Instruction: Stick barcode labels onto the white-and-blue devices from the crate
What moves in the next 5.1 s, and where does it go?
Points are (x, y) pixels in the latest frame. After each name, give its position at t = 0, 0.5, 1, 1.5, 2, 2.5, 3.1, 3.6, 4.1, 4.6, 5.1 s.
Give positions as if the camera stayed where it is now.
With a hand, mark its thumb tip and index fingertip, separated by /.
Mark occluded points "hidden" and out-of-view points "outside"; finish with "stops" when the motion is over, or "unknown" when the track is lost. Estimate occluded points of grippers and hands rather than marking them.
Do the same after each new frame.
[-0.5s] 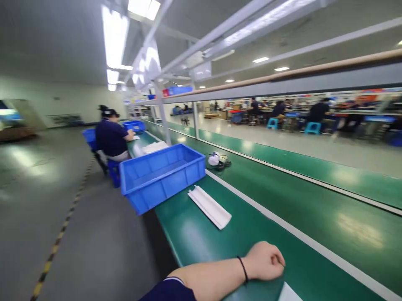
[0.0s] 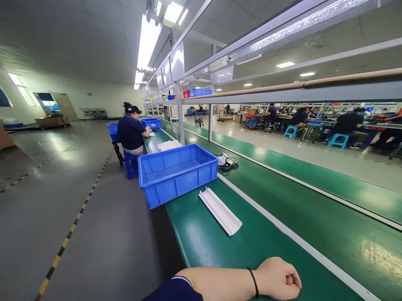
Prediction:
white-and-blue corded device: outside outside outside outside outside (272, 245) (271, 295) (270, 290) stops
left hand: (294, 293)/(295, 289) (293, 274)/(294, 279) (298, 270)/(290, 271) (290, 268)/(284, 272) outside (265, 247)/(252, 223) outside/(255, 279) (246, 298)/(258, 283) outside/(258, 284) stops

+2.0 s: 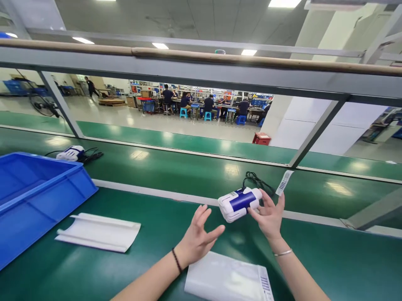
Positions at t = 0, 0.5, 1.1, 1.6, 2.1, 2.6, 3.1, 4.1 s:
white-and-blue corded device: (239, 204) (147, 245) (154, 296) (147, 299) (144, 300) stops
barcode label: (284, 182) (259, 208) outside outside stops
left hand: (209, 232)/(221, 228) (129, 264)/(128, 235) outside/(151, 284) outside/(153, 286) outside/(153, 288) stops
right hand: (249, 208)/(279, 191) (272, 238)/(278, 226) (196, 294)/(202, 294) outside stops

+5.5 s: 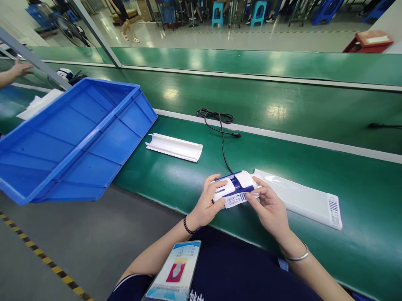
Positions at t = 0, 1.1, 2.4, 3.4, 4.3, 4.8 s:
white-and-blue corded device: (234, 187) (234, 188) (232, 186) (216, 167) (261, 167) hidden
barcode label: (236, 199) (235, 199) hidden hidden (273, 172) hidden
left hand: (225, 199)/(226, 184) (223, 200)/(227, 185) (221, 198)/(224, 182) (197, 174)/(219, 169) (260, 192)/(235, 173) unknown
right hand: (248, 196)/(251, 196) (246, 194)/(250, 193) (228, 216)/(236, 190) (244, 182)/(252, 158) (260, 210)/(267, 151) unknown

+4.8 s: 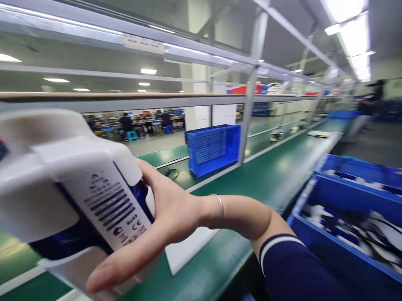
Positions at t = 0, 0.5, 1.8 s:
white-and-blue corded device: (219, 205) (350, 139) hidden
glossy white label backing sheet: (190, 247) (190, 247) (195, 238)

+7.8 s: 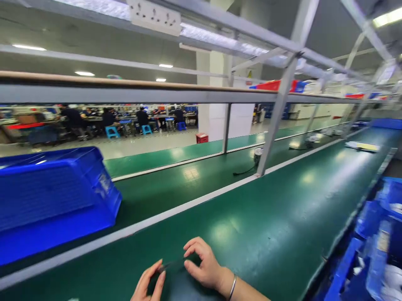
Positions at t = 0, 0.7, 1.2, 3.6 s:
left hand: (167, 268)/(162, 259) (167, 267)/(170, 266) (164, 268)/(168, 263) (171, 274)/(174, 265)

